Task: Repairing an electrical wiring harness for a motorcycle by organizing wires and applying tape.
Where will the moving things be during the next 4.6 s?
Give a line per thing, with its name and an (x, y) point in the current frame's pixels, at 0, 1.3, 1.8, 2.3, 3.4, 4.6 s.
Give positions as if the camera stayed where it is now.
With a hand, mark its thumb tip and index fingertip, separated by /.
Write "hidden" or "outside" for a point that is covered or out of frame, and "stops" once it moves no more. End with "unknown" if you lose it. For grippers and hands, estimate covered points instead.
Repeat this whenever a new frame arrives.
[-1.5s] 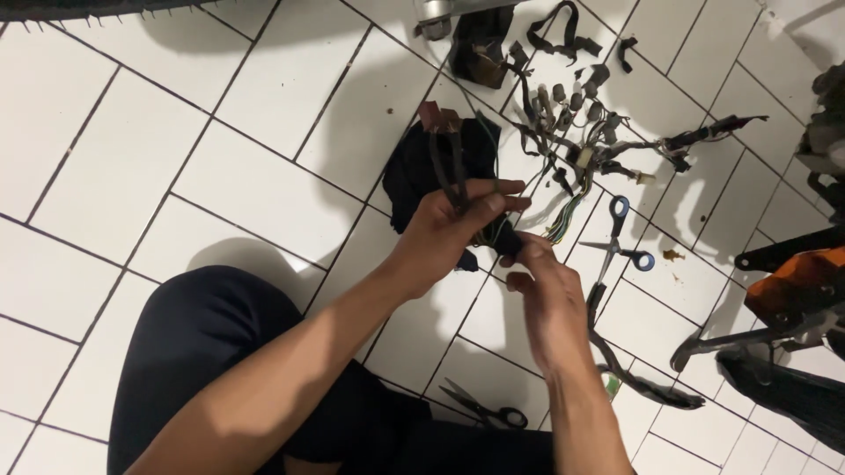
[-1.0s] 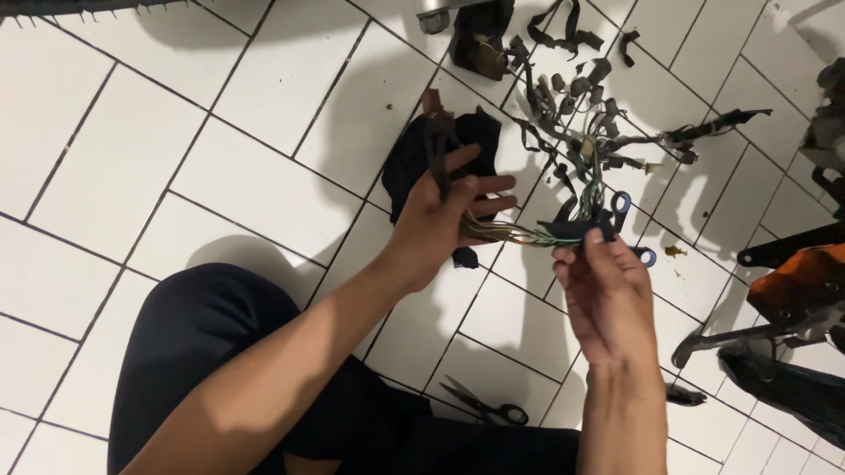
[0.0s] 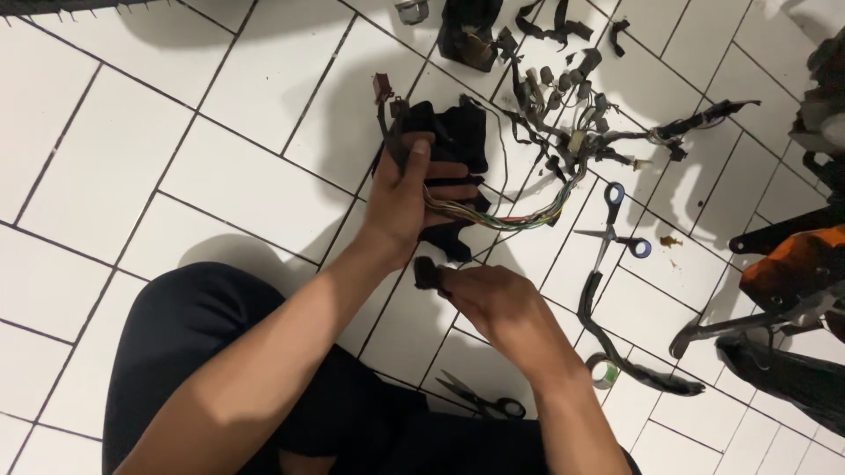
multicolored wiring harness with connectors: (549, 215) (558, 201) (550, 202) (548, 202) (532, 220) (540, 220)
small black cloth scrap: (428, 273) (455, 326) stops
left hand: (421, 143)/(432, 141) (446, 155)/(456, 133) (485, 215)/(485, 163) (480, 212)/(468, 177) (460, 202)/(455, 160) (447, 182)/(443, 151)
right hand: (447, 298)/(443, 281) (500, 241)/(500, 216) (510, 225)/(505, 228) (510, 216)/(511, 209) (573, 219)/(564, 220) (464, 258)/(454, 207)

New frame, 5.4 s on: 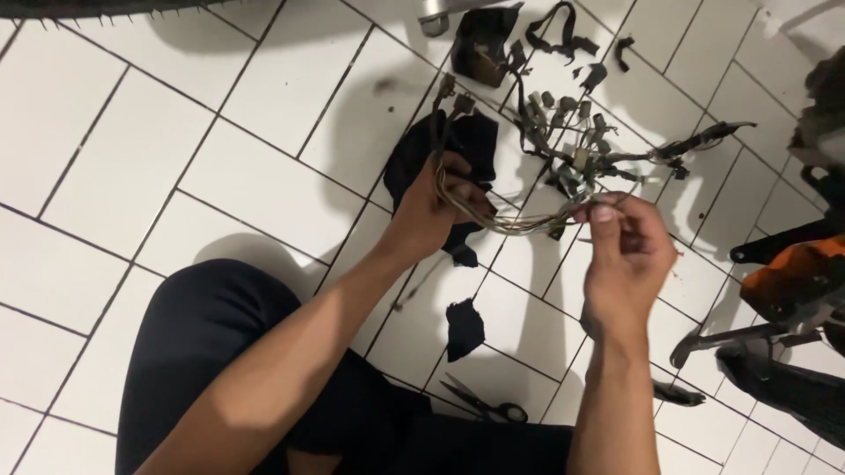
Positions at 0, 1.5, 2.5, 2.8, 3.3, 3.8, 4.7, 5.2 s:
multicolored wiring harness with connectors: (557, 218) (597, 236) (573, 235) (565, 235) (549, 225) (548, 222) (545, 222) (551, 218)
left hand: (468, 188)/(467, 170) (460, 209)/(441, 206) (557, 148)/(546, 147) (547, 120)/(545, 112) (444, 192)/(444, 170) (426, 188)/(432, 170) (432, 183)/(427, 138) (456, 176)/(442, 157)
right hand: (601, 207)/(600, 199) (503, 228)/(511, 216) (470, 217)/(483, 209) (459, 215)/(472, 216) (469, 208)/(469, 197) (455, 203)/(458, 197) (454, 192)/(450, 188) (467, 195)/(476, 193)

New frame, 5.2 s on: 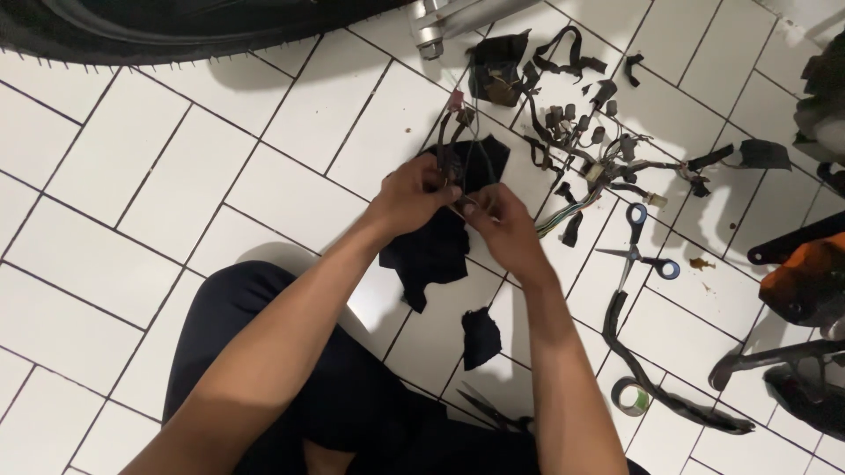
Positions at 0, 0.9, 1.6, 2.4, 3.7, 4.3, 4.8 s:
multicolored wiring harness with connectors: (549, 226) (553, 212) (550, 215) (509, 225) (521, 206) (508, 200) (521, 213)
left hand: (455, 190)/(444, 177) (455, 198)/(444, 159) (461, 197)/(452, 163) (455, 182)/(450, 127) (465, 186)/(479, 154) (451, 168)/(458, 152) (460, 181)/(475, 173)
right hand: (469, 209)/(478, 208) (491, 230)/(498, 213) (485, 213)/(490, 200) (529, 203)/(518, 196) (495, 197)/(507, 184) (488, 211)/(494, 203) (495, 210)/(497, 196)

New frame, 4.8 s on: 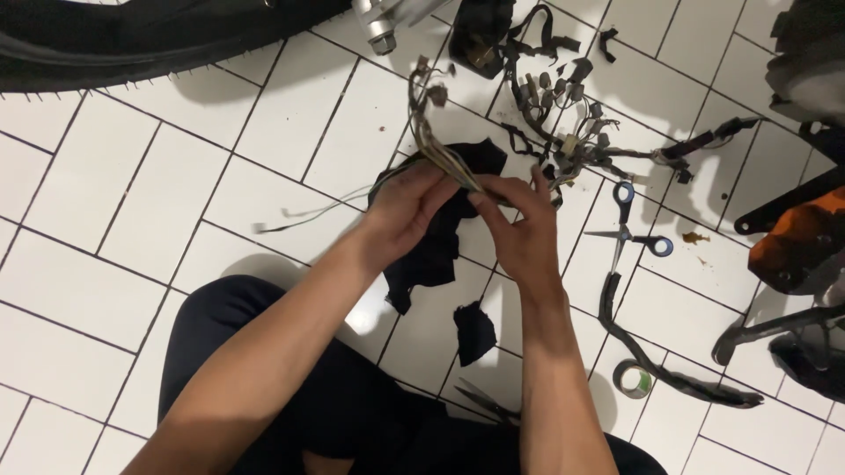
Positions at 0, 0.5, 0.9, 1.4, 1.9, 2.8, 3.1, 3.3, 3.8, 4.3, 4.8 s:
multicolored wiring harness with connectors: (502, 199) (553, 192) (551, 195) (504, 212) (506, 236) (511, 219) (496, 227) (565, 201) (501, 230) (497, 234) (500, 243)
left hand: (437, 170)/(453, 160) (450, 178)/(467, 166) (454, 169)/(473, 170) (444, 164)/(457, 167) (456, 152)/(473, 143) (457, 158)/(458, 124) (497, 199)/(494, 135) (499, 216)/(500, 163) (452, 158)/(472, 170) (484, 166)/(476, 189) (489, 196)/(485, 192)
right hand: (474, 199)/(475, 184) (472, 204)/(472, 191) (460, 167)/(450, 171) (501, 127)/(489, 165) (507, 134)/(497, 158) (623, 143)/(588, 144) (514, 121)/(499, 101) (464, 137)/(458, 127) (497, 144)/(468, 173) (446, 126)/(428, 138) (419, 152)/(391, 139)

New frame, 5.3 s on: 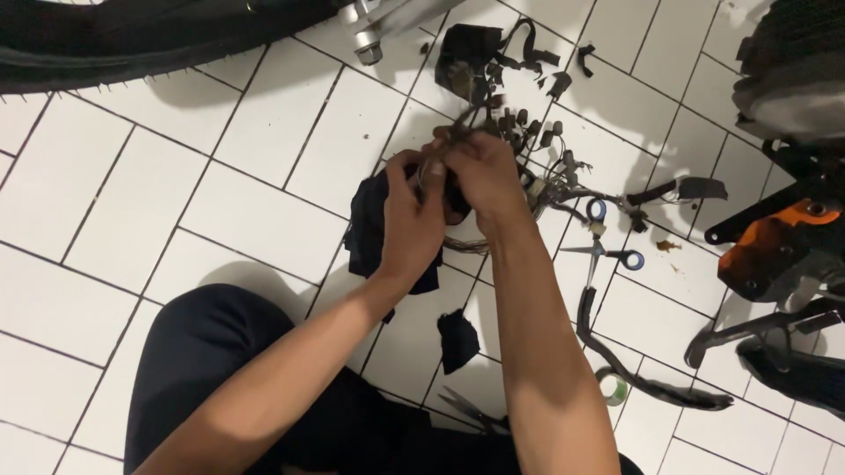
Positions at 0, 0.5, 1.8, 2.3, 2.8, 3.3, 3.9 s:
multicolored wiring harness with connectors: (475, 247) (483, 236) (510, 225) (514, 208) (523, 216) (494, 209) (522, 207)
left hand: (436, 167)/(424, 157) (418, 154)/(419, 153) (419, 167)/(423, 166) (429, 177)/(434, 175) (450, 198)/(458, 196) (454, 199)/(463, 194) (462, 205)/(469, 197)
right hand: (444, 153)/(436, 140) (486, 129)/(489, 131) (668, 141)/(662, 144) (532, 194)/(520, 197) (570, 183)/(550, 185) (507, 175)/(496, 176) (555, 167)/(553, 166)

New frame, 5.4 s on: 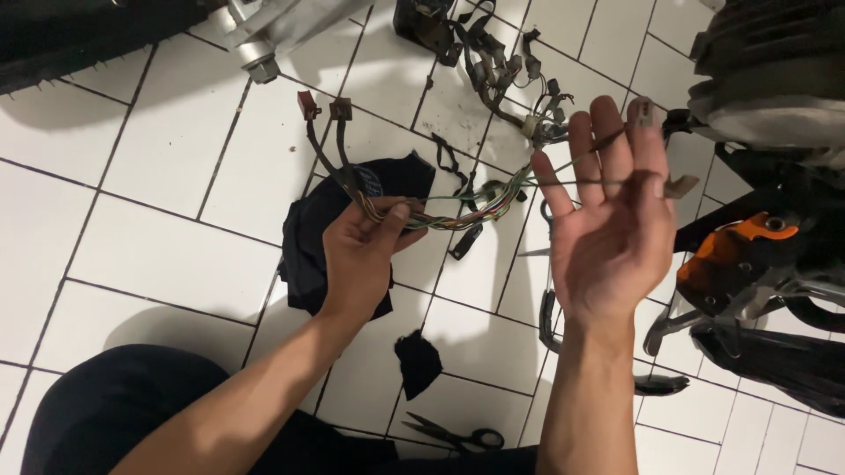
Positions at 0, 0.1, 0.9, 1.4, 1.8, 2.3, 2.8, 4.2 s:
right hand: (659, 180)/(641, 111) (655, 188)/(635, 108) (643, 226)/(624, 242) (666, 211)/(612, 192) (649, 214)/(629, 181) (671, 189)/(627, 191) (669, 190)/(628, 195) (651, 180)/(626, 183)

